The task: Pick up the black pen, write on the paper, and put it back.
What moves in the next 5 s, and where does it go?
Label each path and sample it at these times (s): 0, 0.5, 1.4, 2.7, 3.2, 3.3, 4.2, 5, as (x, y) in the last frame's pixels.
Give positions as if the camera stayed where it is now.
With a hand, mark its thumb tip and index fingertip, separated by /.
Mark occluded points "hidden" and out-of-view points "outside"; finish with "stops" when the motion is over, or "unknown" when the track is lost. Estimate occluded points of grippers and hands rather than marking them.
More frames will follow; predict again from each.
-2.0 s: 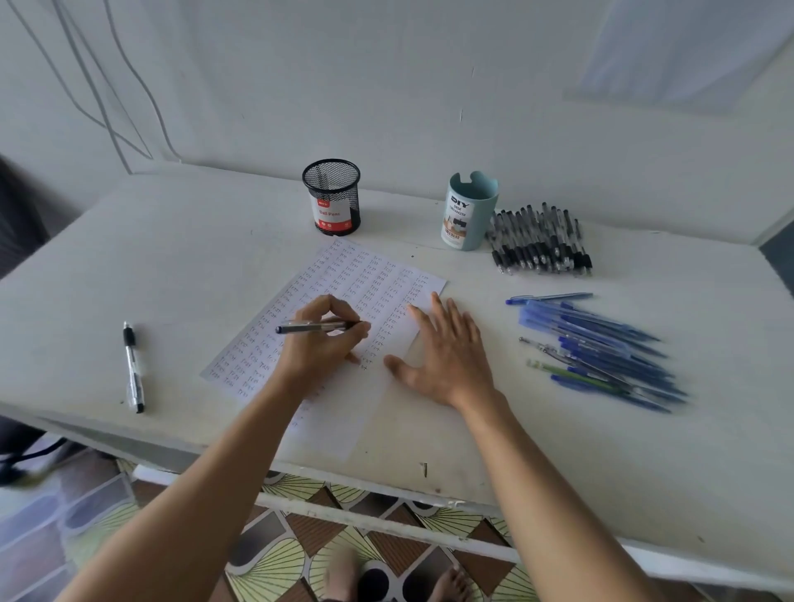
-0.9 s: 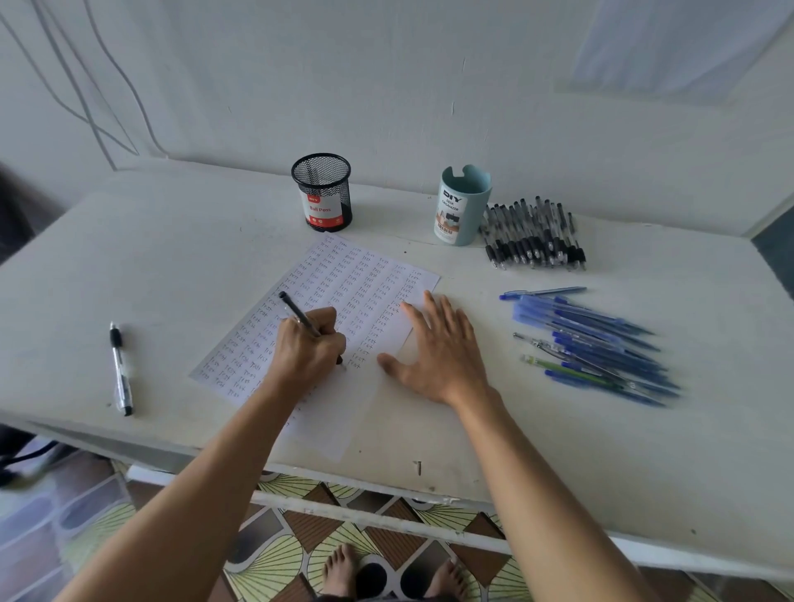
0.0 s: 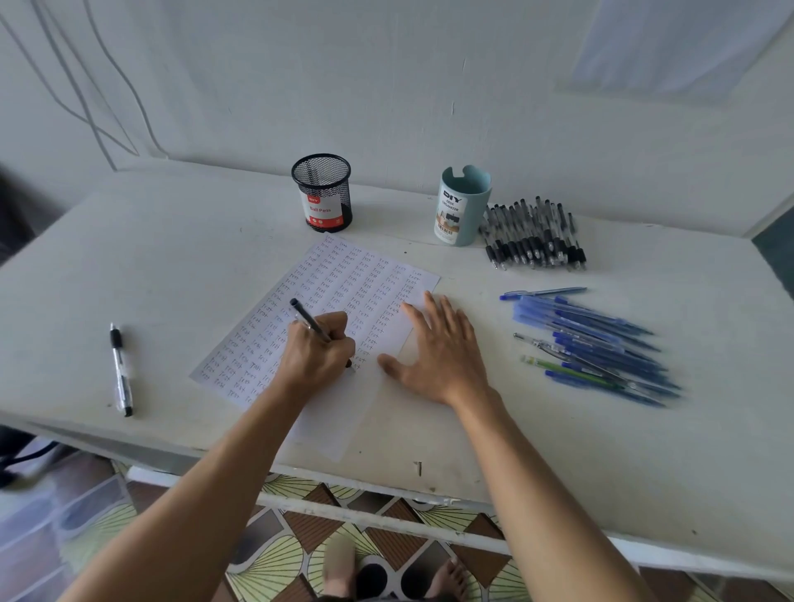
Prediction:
black pen with clear barrel: (319, 331) (313, 327) (357, 317) (512, 242) (537, 217) (536, 216) hidden hidden
black pen with clear barrel: (120, 370) (120, 370) (120, 370) (120, 370) (120, 370) (120, 370) (120, 370) (101, 400)
left hand: (335, 351)/(323, 346) (334, 348)/(320, 344) (371, 311)/(358, 312) (348, 298)/(335, 275) (350, 297)/(336, 276) (350, 297)/(336, 275) (330, 290)/(324, 273) (133, 350)/(143, 332)
right hand: (382, 353)/(407, 297) (382, 354)/(407, 298) (381, 354)/(408, 298) (513, 262)/(512, 246) (529, 250)/(535, 222) (525, 252)/(534, 223) (377, 333)/(400, 296) (380, 339)/(400, 298)

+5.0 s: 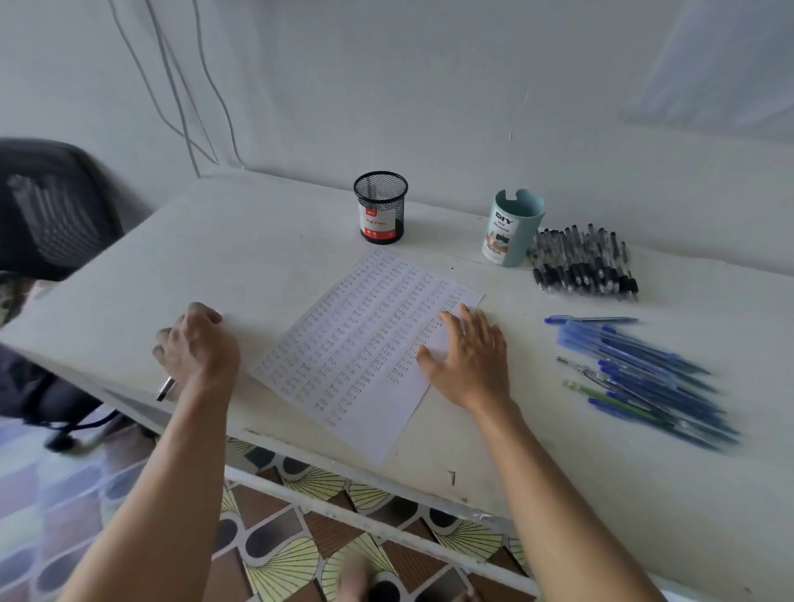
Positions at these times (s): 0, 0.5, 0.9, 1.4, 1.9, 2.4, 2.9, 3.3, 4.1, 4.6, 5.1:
black pen with clear barrel: (174, 375) (318, 292) (341, 303) (355, 313) (367, 322) (357, 327) (366, 333) (368, 333) (376, 340) (363, 318) (386, 326)
left hand: (202, 334)/(212, 320) (300, 284)/(326, 244) (376, 268)/(397, 291) (414, 285)/(401, 331) (384, 292)/(407, 306) (373, 361)/(360, 354) (372, 360)/(368, 351) (374, 361)/(369, 354) (386, 365)/(374, 359) (370, 292)/(379, 296) (393, 304)/(402, 312)
right hand: (423, 349)/(445, 311) (424, 348)/(445, 312) (424, 345)/(444, 312) (422, 346)/(445, 310) (417, 360)/(444, 309) (417, 360)/(445, 309) (417, 360)/(444, 310) (419, 362)/(444, 311) (418, 360)/(444, 310) (421, 357)/(444, 313) (444, 350)/(452, 321)

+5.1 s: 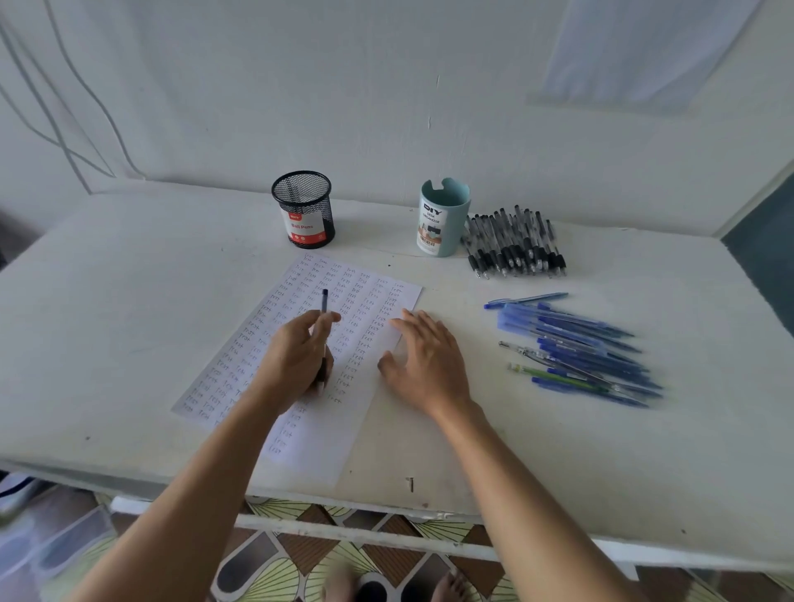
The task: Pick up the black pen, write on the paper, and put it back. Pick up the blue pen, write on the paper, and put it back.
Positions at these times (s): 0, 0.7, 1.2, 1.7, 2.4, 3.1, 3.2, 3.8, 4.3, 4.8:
black pen with clear barrel: (324, 338) (362, 359) (427, 292) (498, 224) hidden hidden hidden hidden hidden hidden
blue retractable pen: (526, 299) (526, 299) (526, 299) (526, 299) (470, 298) (410, 297) (378, 322) (356, 355) (331, 286) (309, 298)
left hand: (328, 313)/(341, 320) (334, 294)/(332, 274) (342, 300)/(340, 273) (341, 303)/(341, 279) (341, 302)/(341, 280) (341, 302)/(341, 279) (341, 302)/(341, 279) (375, 340)/(344, 335) (328, 275)/(337, 284) (296, 265)/(298, 308)
right hand: (388, 353)/(395, 321) (350, 352)/(386, 342) (420, 304)/(428, 306) (503, 238)/(501, 229) (489, 283)/(482, 284) (399, 260)/(398, 248) (381, 275)/(378, 267) (405, 314)/(410, 292) (388, 336)/(399, 314) (384, 339)/(388, 313)

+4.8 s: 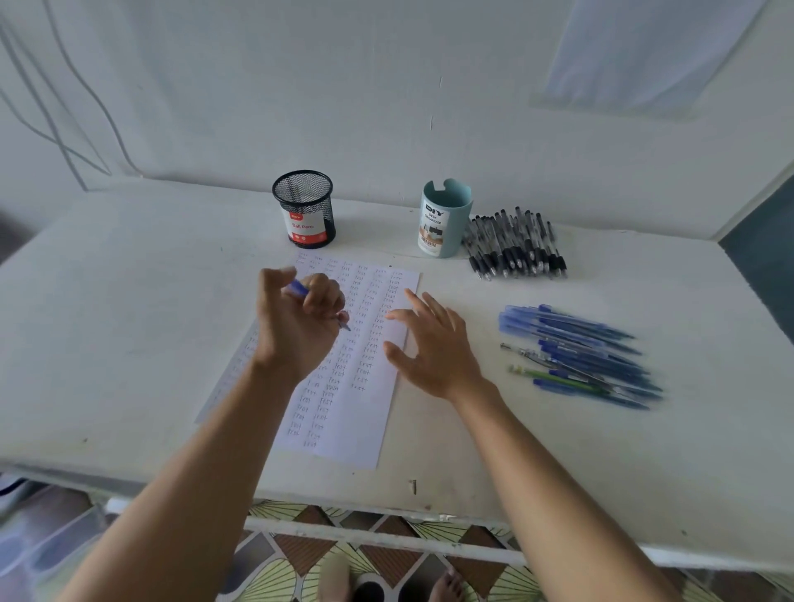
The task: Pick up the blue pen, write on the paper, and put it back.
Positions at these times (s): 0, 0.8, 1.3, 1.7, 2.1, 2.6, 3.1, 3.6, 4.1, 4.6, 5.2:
blue retractable pen: (313, 299) (290, 338) (300, 339) (303, 342) (306, 342) (305, 340) (314, 331) (333, 340) (257, 268) (251, 272) (250, 275)
sheet of paper with handwriting: (319, 356) (316, 339) (316, 339) (316, 339) (316, 339) (316, 339) (316, 339) (316, 339) (329, 366) (319, 365) (319, 365)
left hand: (299, 266)/(301, 309) (321, 353)/(300, 356) (317, 359)/(312, 356) (320, 360)/(314, 355) (322, 360)/(317, 357) (323, 359)/(313, 356) (309, 301)/(332, 309) (343, 311)/(340, 328) (254, 291)/(252, 263) (246, 278)/(244, 273) (361, 327)/(350, 296)
right hand: (386, 341)/(390, 314) (369, 353)/(389, 302) (369, 352)/(389, 302) (369, 353)/(389, 303) (369, 354)/(389, 302) (368, 352)/(389, 300) (372, 354)/(400, 300) (374, 363)/(397, 304) (373, 361)/(395, 301) (373, 361)/(391, 306) (393, 339)/(393, 310)

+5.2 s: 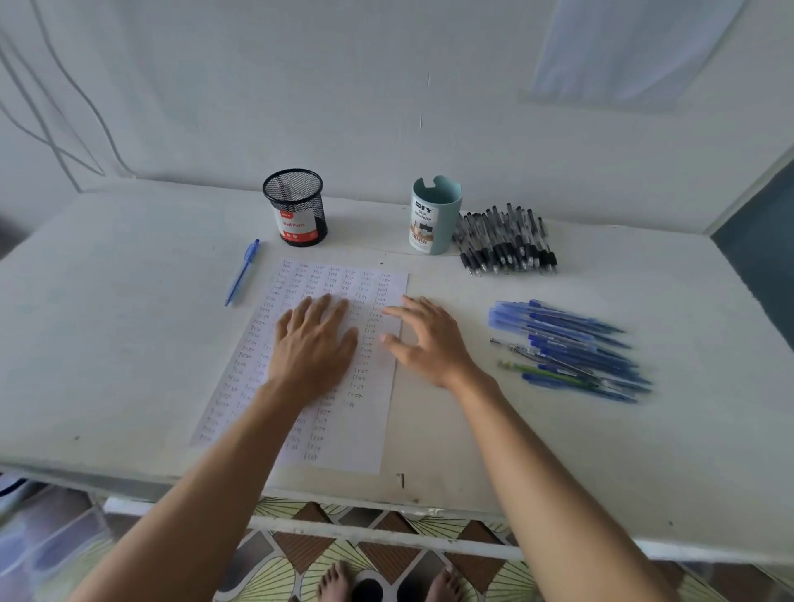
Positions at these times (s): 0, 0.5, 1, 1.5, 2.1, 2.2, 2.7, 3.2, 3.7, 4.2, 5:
light blue stick pen: hidden hidden (480, 283) (379, 344) (376, 306) (377, 290) (344, 298) (334, 303) (340, 304) (285, 293) (301, 328)
light blue pen cap: hidden hidden (448, 261) (390, 312) (413, 316) (411, 314) (379, 321) (369, 324) (370, 325) (412, 329) (416, 317)
left hand: (352, 324)/(341, 293) (352, 326)/(341, 296) (353, 326)/(342, 295) (327, 325)/(336, 303) (295, 304)/(307, 289) (306, 290)/(311, 287) (339, 288)/(347, 297) (327, 286)/(337, 305) (337, 290)/(348, 308) (292, 275)/(289, 296) (340, 319)/(325, 325)
right hand: (383, 335)/(383, 307) (528, 309)/(519, 296) (455, 274)/(458, 258) (405, 315)/(383, 305) (398, 316)/(406, 312) (394, 309)/(400, 305) (361, 321)/(363, 313) (350, 318)/(350, 316) (355, 320)/(354, 321) (403, 324)/(405, 328) (362, 382)/(372, 334)

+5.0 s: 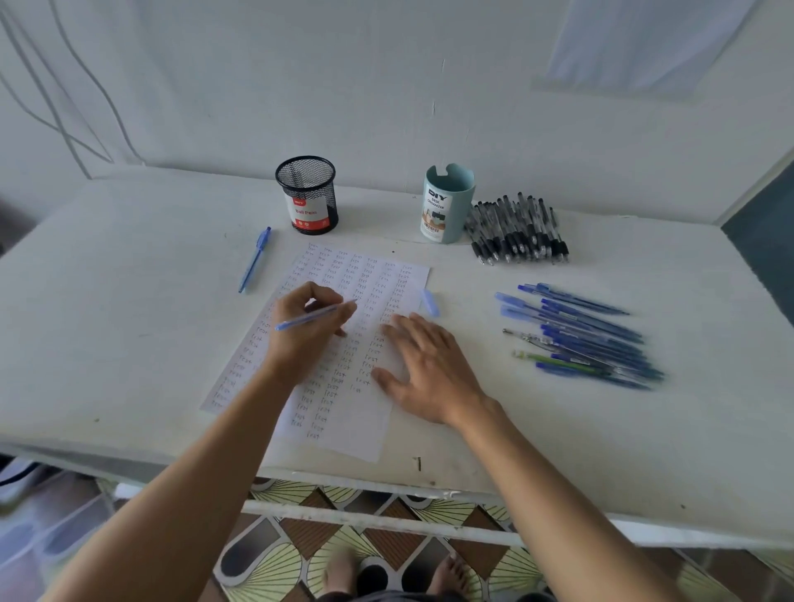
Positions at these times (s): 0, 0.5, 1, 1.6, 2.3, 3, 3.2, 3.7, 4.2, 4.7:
light blue stick pen: (316, 314) (310, 350) (310, 351) (317, 354) (317, 352) (328, 306) (321, 291) (326, 294) (285, 289) (289, 300)
light blue pen cap: (431, 303) (431, 303) (431, 303) (431, 303) (431, 303) (431, 304) (404, 303) (383, 303) (367, 293) (366, 298)
left hand: (355, 305)/(340, 311) (329, 364)/(313, 361) (323, 363)/(313, 362) (332, 365)/(316, 361) (331, 364)/(321, 362) (325, 301)/(345, 303) (317, 286)/(324, 292) (321, 285)/(325, 297) (282, 284)/(276, 300) (286, 295)/(282, 305)
right hand: (378, 367)/(385, 322) (375, 362)/(384, 318) (376, 362)/(385, 317) (376, 362)/(385, 317) (376, 362)/(385, 317) (433, 307)/(437, 300) (408, 311)/(409, 302) (388, 312)/(387, 300) (376, 302)/(374, 293) (371, 305)/(371, 296)

